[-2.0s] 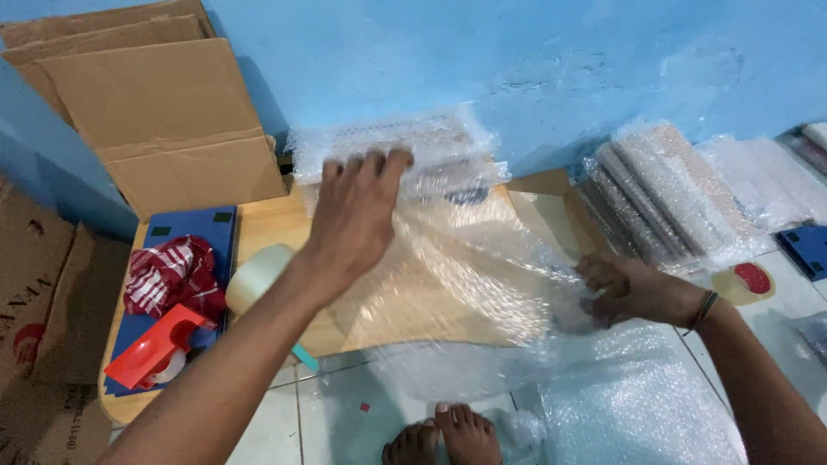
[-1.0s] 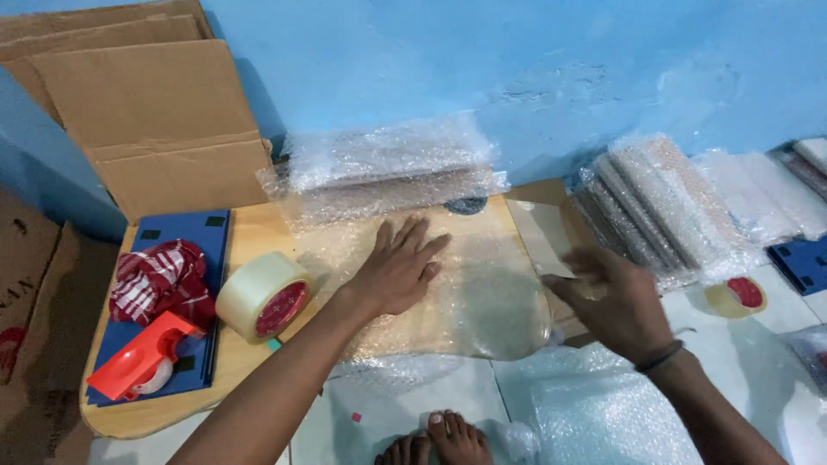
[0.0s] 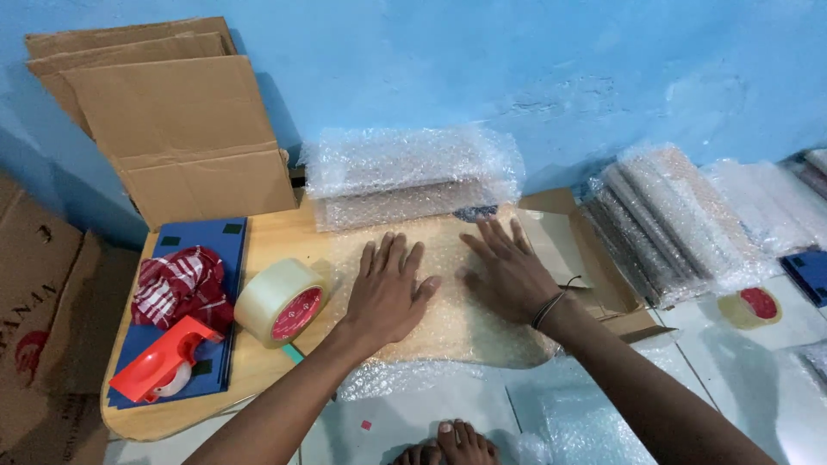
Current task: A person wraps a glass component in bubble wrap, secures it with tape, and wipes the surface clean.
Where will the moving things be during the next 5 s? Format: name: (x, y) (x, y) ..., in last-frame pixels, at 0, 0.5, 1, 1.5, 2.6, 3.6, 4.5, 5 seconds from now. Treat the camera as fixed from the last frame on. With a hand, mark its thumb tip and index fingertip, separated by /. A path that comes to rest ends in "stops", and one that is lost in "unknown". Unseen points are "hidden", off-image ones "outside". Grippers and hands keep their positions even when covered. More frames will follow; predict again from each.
clear bubble wrap sheet: (437, 291) (438, 288) (435, 284) (437, 287) (433, 287) (417, 286) stops
roll of clear packing tape: (283, 302) (283, 302) (283, 302) (283, 302) (283, 302) (276, 270) (262, 286) (262, 286)
red tape dispenser: (163, 360) (163, 360) (163, 360) (163, 360) (163, 360) (163, 360) (174, 322) (177, 258)
red and white checked cloth: (181, 288) (181, 288) (181, 288) (181, 288) (181, 288) (181, 288) (209, 277) (225, 242)
left hand: (436, 276)/(417, 248) (437, 282)/(418, 250) (446, 287)/(436, 256) (439, 288)/(410, 252) (434, 292)/(411, 240) (252, 257)/(253, 253) (200, 338)/(196, 287) (192, 272)/(190, 227)
right hand: (461, 274)/(464, 236) (448, 288)/(454, 249) (451, 292)/(446, 253) (473, 290)/(471, 257) (458, 288)/(453, 252) (477, 311)/(469, 281) (441, 315)/(439, 293) (448, 312)/(445, 292)

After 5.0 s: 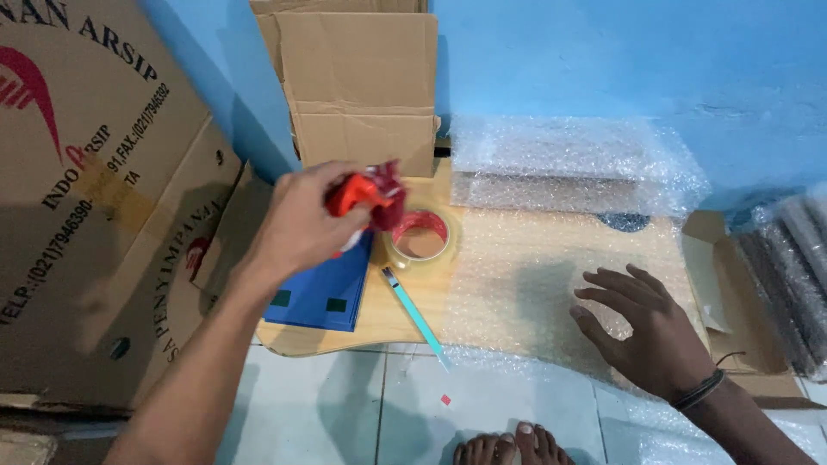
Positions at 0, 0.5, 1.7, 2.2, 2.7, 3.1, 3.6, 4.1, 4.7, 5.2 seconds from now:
red tape dispenser: (355, 200) (426, 216) (422, 233) stops
red and white checked cloth: (377, 194) (447, 208) (425, 201) stops
rectangular mirror with blue back: (323, 258) (323, 258) (335, 243) (330, 244) (323, 237) (307, 200) (556, 272) (635, 267) (584, 301) (573, 303)
left hand: (358, 216)/(363, 174) (441, 231)/(429, 193) (373, 301)/(313, 233) (369, 295)/(309, 239) (348, 284)/(295, 240) (322, 279)/(275, 217) (486, 366)/(497, 267) (523, 181)/(586, 251) (515, 305)/(503, 260) (508, 342)/(476, 252)
right hand: (579, 321)/(581, 299) (577, 322)/(581, 306) (570, 329)/(570, 310) (539, 318)/(539, 297) (544, 314)/(544, 293) (573, 290)/(576, 263) (668, 278)/(694, 233) (752, 294)/(767, 277) (682, 329)/(679, 323) (660, 329)/(665, 325)

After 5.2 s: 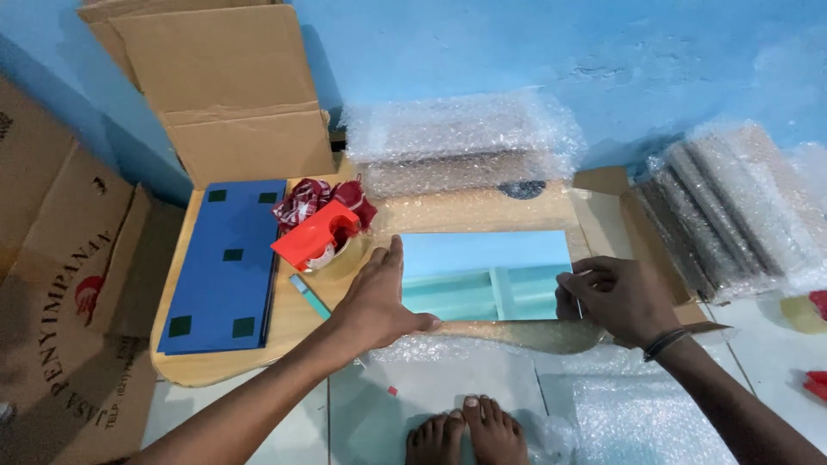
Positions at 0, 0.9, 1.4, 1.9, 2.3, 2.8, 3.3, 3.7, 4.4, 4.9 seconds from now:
rectangular mirror with blue back: (487, 275) (470, 270) stops
left hand: (431, 325)/(391, 242) (423, 320)/(384, 246) (414, 319)/(383, 247) (414, 323)/(386, 257) (414, 320)/(389, 268) (414, 319)/(394, 275) (402, 324)/(385, 262) (401, 325)/(387, 259) stops
right hand: (568, 284)/(574, 279) (559, 279)/(565, 267) (542, 302)/(557, 277) (545, 306)/(557, 275) (544, 307)/(555, 279) (528, 317)/(539, 268) (537, 322)/(546, 256) (538, 319)/(549, 254) stops

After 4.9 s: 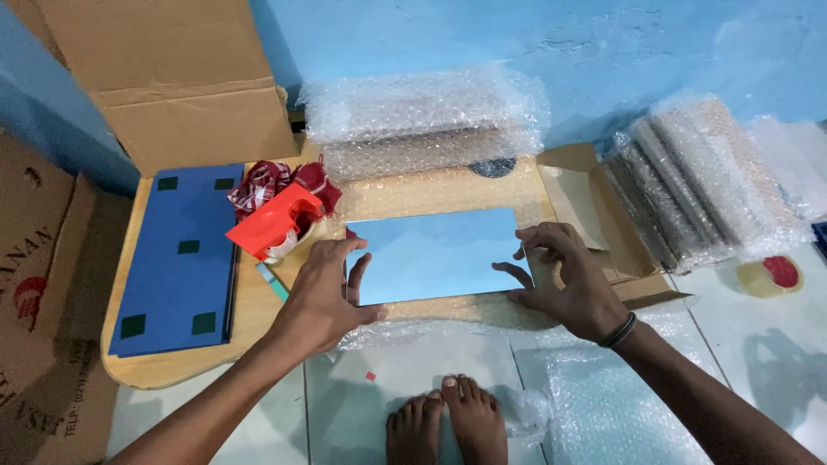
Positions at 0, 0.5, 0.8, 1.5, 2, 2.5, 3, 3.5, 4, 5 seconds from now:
red tape dispenser: (275, 222) (275, 222) (275, 222) (275, 222) (275, 222) (275, 222) (275, 222) (275, 222) (275, 213) (309, 284)
red and white checked cloth: (280, 183) (280, 183) (280, 183) (280, 183) (280, 183) (280, 183) (280, 183) (280, 183) (283, 183) (242, 198)
left hand: (377, 315)/(360, 245) (377, 314)/(365, 247) (377, 313)/(367, 250) (379, 313)/(371, 258) (380, 309)/(370, 270) (340, 282)/(336, 234) (253, 185)/(245, 151) (240, 180)/(239, 157) (245, 195)/(261, 160) (214, 189)/(241, 174)
right hand: (509, 293)/(516, 235) (520, 293)/(528, 230) (519, 302)/(527, 233) (525, 303)/(528, 229) (501, 302)/(498, 268) (508, 305)/(515, 256) stops

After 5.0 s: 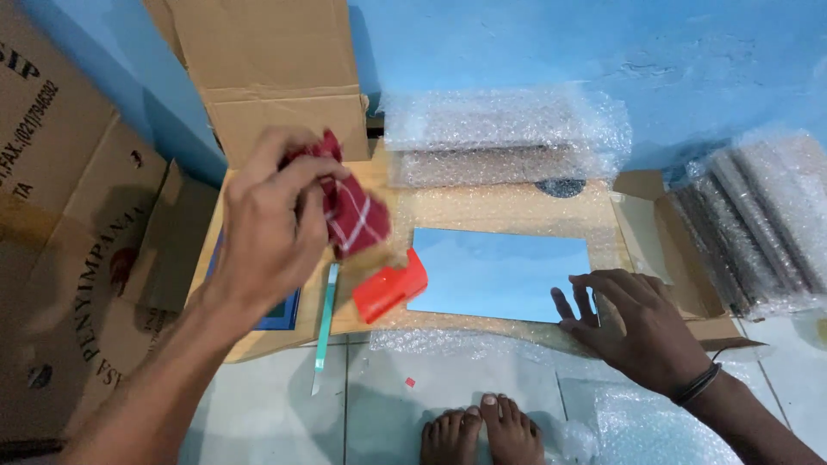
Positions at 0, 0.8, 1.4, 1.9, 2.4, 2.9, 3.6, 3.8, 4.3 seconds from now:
red tape dispenser: (389, 287) (392, 275) (268, 226) (275, 243) (265, 250) stops
red and white checked cloth: (339, 200) hidden hidden (249, 259) (477, 251) (504, 262) (548, 248) (577, 258) (559, 295)
left hand: (315, 190)/(340, 178) (375, 291)/(357, 280) (256, 254)/(230, 237) (285, 261)/(252, 210) (454, 240)/(469, 198) (509, 281)/(480, 225) (576, 311)/(546, 254) (603, 330)/(578, 264) (543, 365)/(550, 301)
right hand: (571, 334)/(578, 286) (570, 333)/(588, 269) (570, 332)/(588, 267) (575, 337)/(592, 270) (597, 331)/(622, 254) (592, 328)/(636, 249) (592, 326)/(623, 257) (593, 327)/(626, 255) (596, 332)/(624, 260)

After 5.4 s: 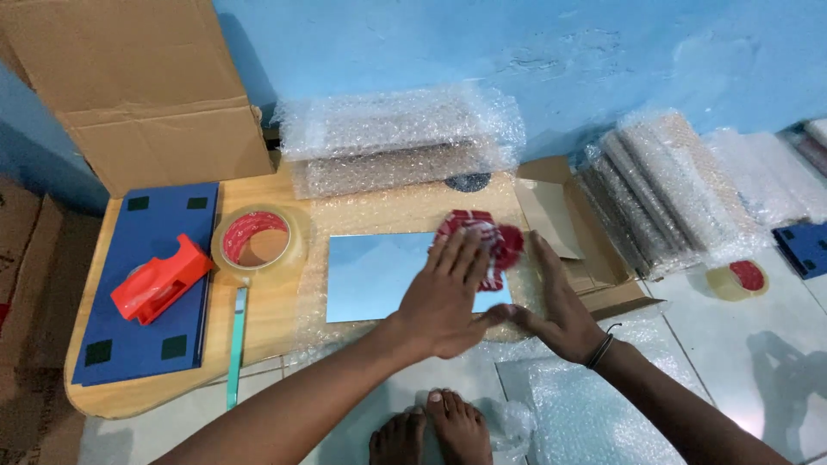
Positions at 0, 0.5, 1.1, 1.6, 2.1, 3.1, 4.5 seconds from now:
red and white checked cloth: (478, 247) (448, 285) (384, 255) (398, 254) (371, 258) (400, 278) (421, 244)
left hand: (513, 310)/(483, 253) (447, 357)/(439, 292) (401, 313)/(381, 255) (423, 322)/(402, 257) (399, 308)/(367, 259) (424, 330)/(391, 292) (429, 303)/(419, 272)

